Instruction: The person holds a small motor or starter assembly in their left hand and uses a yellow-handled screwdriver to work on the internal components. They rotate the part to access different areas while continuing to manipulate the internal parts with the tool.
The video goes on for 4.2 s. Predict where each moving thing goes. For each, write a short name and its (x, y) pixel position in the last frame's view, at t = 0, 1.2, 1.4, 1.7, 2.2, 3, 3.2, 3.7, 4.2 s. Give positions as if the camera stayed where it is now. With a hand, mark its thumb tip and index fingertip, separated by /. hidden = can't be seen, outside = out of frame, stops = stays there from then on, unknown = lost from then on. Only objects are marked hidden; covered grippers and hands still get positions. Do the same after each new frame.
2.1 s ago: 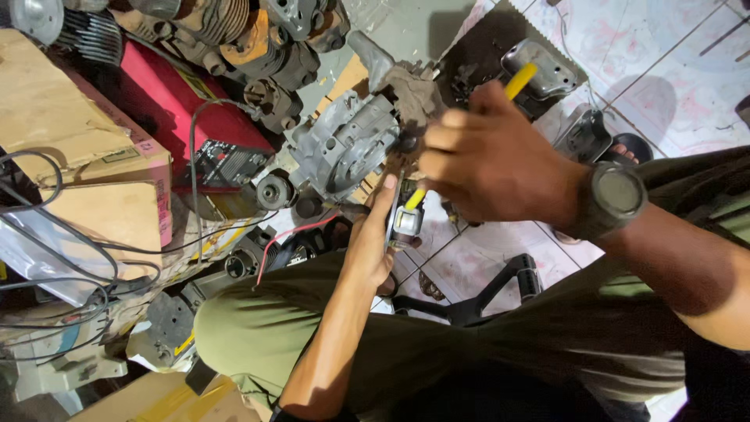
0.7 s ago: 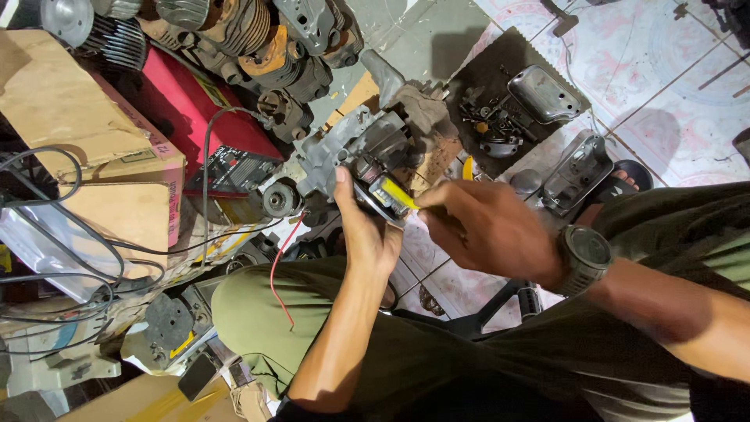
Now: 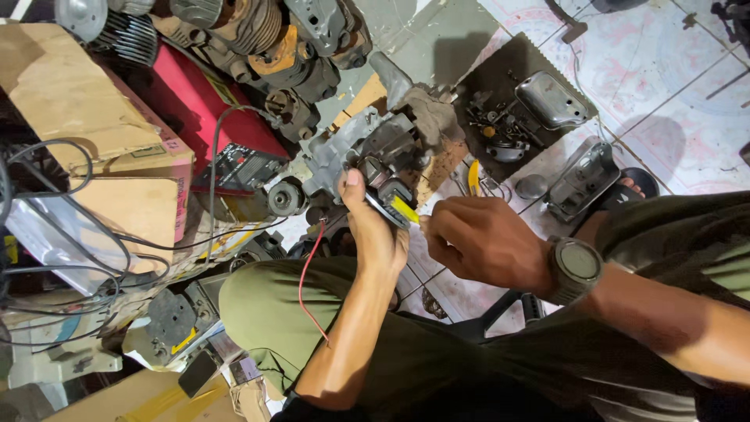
round stator plate with coils and wires: (386, 193) (371, 192) (370, 192) (371, 191) (373, 191) (378, 194) (377, 195) (377, 195) (401, 179)
yellow-handled brush tool: (407, 211) (414, 198) (407, 202) (403, 204) (413, 193) (415, 200) (410, 202) (415, 195) (445, 188)
left hand: (350, 171)/(358, 171) (324, 180)/(359, 169) (328, 177)/(364, 167) (334, 178)/(368, 168) (332, 181)/(367, 166) (338, 186)/(374, 175) (338, 190)/(374, 176) (338, 187)/(379, 169) (359, 166)/(394, 149)
right hand: (422, 231)/(439, 244) (438, 208)/(435, 199) (426, 211)/(431, 214) (421, 209)/(433, 225) (438, 197)/(450, 211) (441, 198)/(446, 214) (431, 201)/(438, 220) (436, 195)/(444, 212) (462, 189)/(469, 205)

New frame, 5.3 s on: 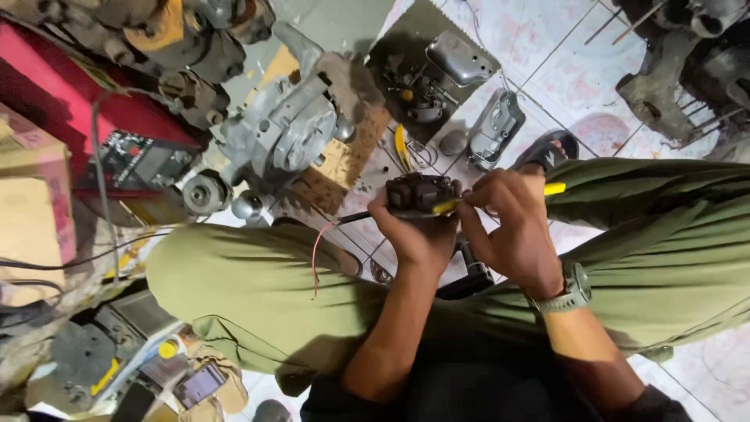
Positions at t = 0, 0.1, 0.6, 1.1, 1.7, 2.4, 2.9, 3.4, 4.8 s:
round stator plate with coils and wires: (418, 195) (422, 195) (430, 196) (461, 148) (495, 142) (482, 154) stops
yellow-handled brush tool: (450, 206) (459, 203) (462, 204) (500, 149) (537, 133) (521, 149) (514, 164) (515, 158) (530, 146)
left hand: (384, 184)/(408, 196) (386, 183)/(412, 193) (399, 189)/(420, 201) (424, 148)/(454, 137) (460, 139)/(490, 124) (443, 153)/(469, 149) (448, 156)/(468, 152) (450, 153)/(457, 158) (444, 158)/(458, 144)
right hand: (457, 202)/(466, 206) (472, 201)/(481, 206) (473, 199)/(485, 203) (517, 146)/(535, 150) (557, 124)/(578, 134) (537, 141)/(565, 155) (527, 158)/(555, 168) (529, 148)/(550, 154) (546, 134)/(565, 142)

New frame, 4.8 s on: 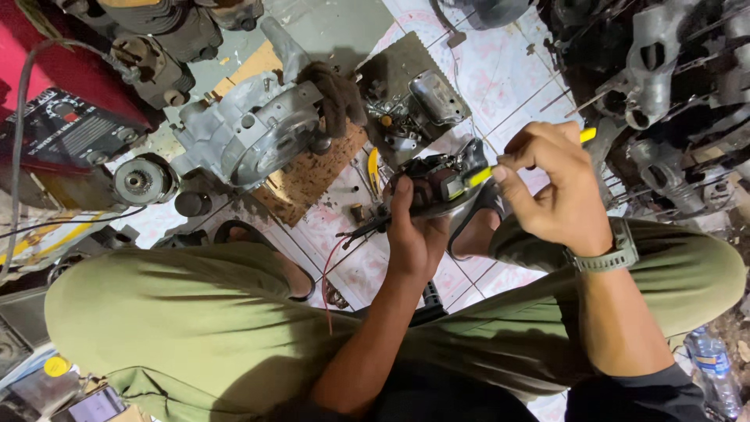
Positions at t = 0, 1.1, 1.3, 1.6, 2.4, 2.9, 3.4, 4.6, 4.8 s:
yellow-handled brush tool: (482, 177) (477, 185) (469, 193) (466, 196) (470, 189) (476, 180) (464, 196) (465, 196) (470, 192)
right hand: (495, 168)/(510, 176) (489, 176)/(508, 183) (486, 183)/(499, 190) (481, 186)/(496, 193) (485, 180)/(499, 187) (488, 172)/(505, 180) (478, 188)/(494, 193) (480, 190)/(497, 196) (486, 185)/(501, 192)

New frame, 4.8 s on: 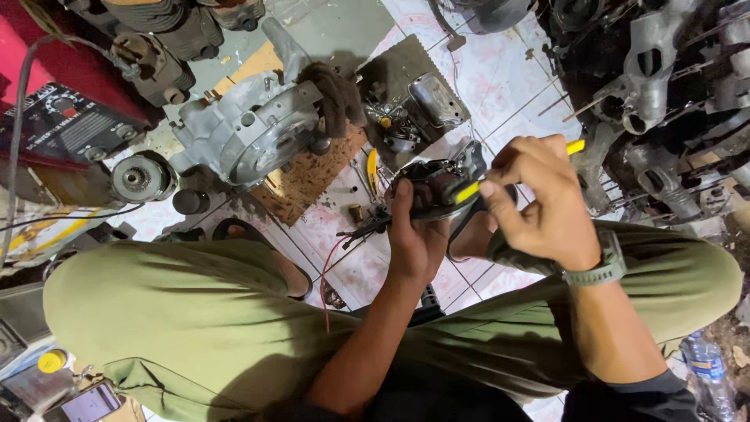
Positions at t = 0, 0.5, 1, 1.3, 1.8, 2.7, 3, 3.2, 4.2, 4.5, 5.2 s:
yellow-handled brush tool: (469, 191) (480, 181) (467, 193) (483, 182) (486, 178) (482, 188) (481, 192) (472, 201) (478, 189) (469, 194) (479, 188)
left hand: (406, 184)/(412, 181) (405, 184)/(419, 167) (418, 190)/(421, 173) (402, 189)/(429, 161) (390, 183)/(432, 161) (388, 184)/(433, 163) (386, 186)/(431, 163) (389, 186)/(429, 167) (387, 185)/(427, 167) (386, 186)/(423, 168) (380, 187)/(418, 168)
right hand: (485, 184)/(500, 191) (493, 175)/(507, 181) (481, 186)/(497, 195) (496, 173)/(510, 182) (497, 170)/(512, 179) (497, 178)/(513, 184) (494, 182)/(512, 191) (485, 191)/(506, 200) (492, 181)/(510, 190) (483, 185)/(501, 195) (492, 179)/(508, 185)

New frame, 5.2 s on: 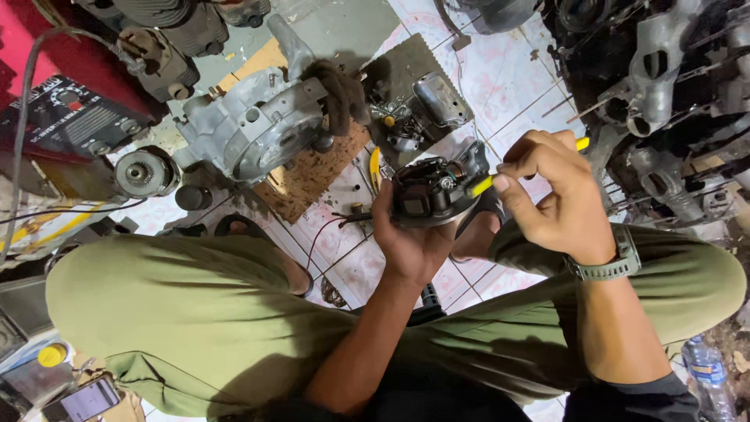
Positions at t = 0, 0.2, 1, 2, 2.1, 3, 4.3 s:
yellow-handled brush tool: (484, 185) (472, 198) (483, 186) (474, 198) (472, 201) (469, 202) (476, 194)
left hand: (384, 184)/(422, 165) (387, 184)/(427, 164) (388, 183)/(424, 167) (390, 183)/(429, 167) (390, 185)/(429, 167) (385, 183)/(431, 166) (383, 186)/(438, 165)
right hand: (498, 176)/(514, 183) (484, 190)/(502, 197) (497, 177)/(516, 186) (487, 189)/(504, 194) (486, 191)/(501, 196) (483, 192)/(501, 199) (490, 184)/(507, 191)

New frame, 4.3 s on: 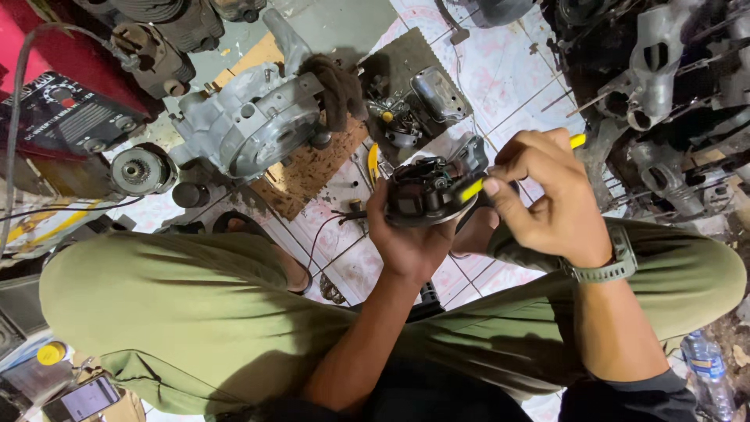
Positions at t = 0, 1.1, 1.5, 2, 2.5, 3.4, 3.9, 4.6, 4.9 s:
round stator plate with coils and wires: (427, 192) (428, 191) (434, 190) (439, 192) (442, 193) (433, 193) stops
yellow-handled brush tool: (473, 190) (469, 198) (496, 175) (514, 160) (496, 166) (490, 180) (477, 195) (489, 184) (489, 186)
left hand: (380, 182)/(435, 161) (384, 182)/(430, 161) (388, 179)/(434, 159) (392, 174)/(449, 161) (400, 172)/(444, 169) (390, 185)/(435, 168) stops
right hand: (488, 180)/(504, 187) (482, 190)/(500, 197) (508, 167)/(524, 174) (527, 155)/(535, 155) (505, 162)/(517, 164) (502, 171)/(514, 173) (488, 186)/(505, 191) (499, 176)/(516, 181) (501, 177)/(520, 185)

